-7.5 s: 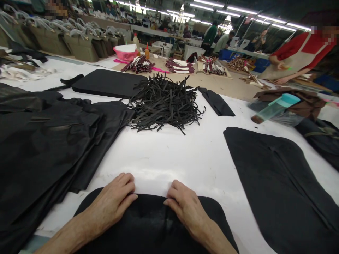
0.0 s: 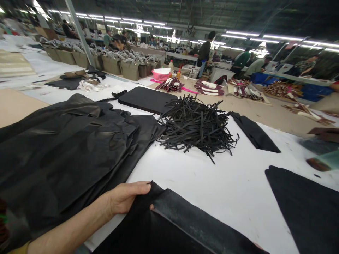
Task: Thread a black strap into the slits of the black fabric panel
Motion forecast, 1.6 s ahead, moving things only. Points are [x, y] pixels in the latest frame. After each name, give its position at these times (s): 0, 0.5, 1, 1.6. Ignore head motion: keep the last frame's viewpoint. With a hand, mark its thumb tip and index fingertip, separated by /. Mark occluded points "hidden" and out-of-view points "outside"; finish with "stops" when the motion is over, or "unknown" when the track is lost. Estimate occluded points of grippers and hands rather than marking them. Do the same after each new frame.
black fabric panel with slits: [172, 231] [184, 242] [181, 240] [178, 237]
left hand: [152, 189]/[160, 194] [160, 214]/[165, 199] [156, 198]/[159, 188] [143, 179]/[148, 168]

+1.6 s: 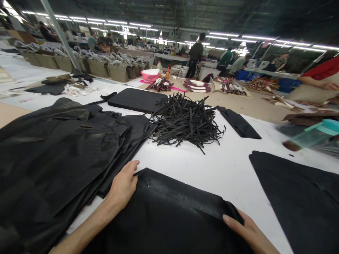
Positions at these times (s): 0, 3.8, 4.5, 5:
black fabric panel with slits: [172, 220] hidden hidden [178, 228]
thin black strap: hidden hidden [192, 155] [190, 185]

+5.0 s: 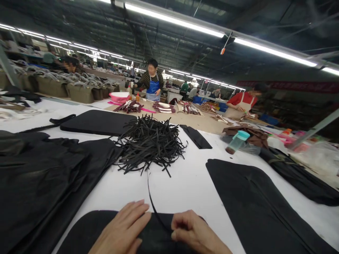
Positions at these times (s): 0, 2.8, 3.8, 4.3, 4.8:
black fabric panel with slits: [153, 236] [153, 236] [153, 236] [153, 236] outside
thin black strap: [154, 208] [149, 246] [143, 243] [142, 241] [145, 244]
left hand: [131, 237]/[153, 218] [96, 241]/outside unknown
right hand: [176, 240]/[176, 240] [189, 245]/outside [194, 245]/outside [196, 246]/outside [199, 244]/[195, 242]

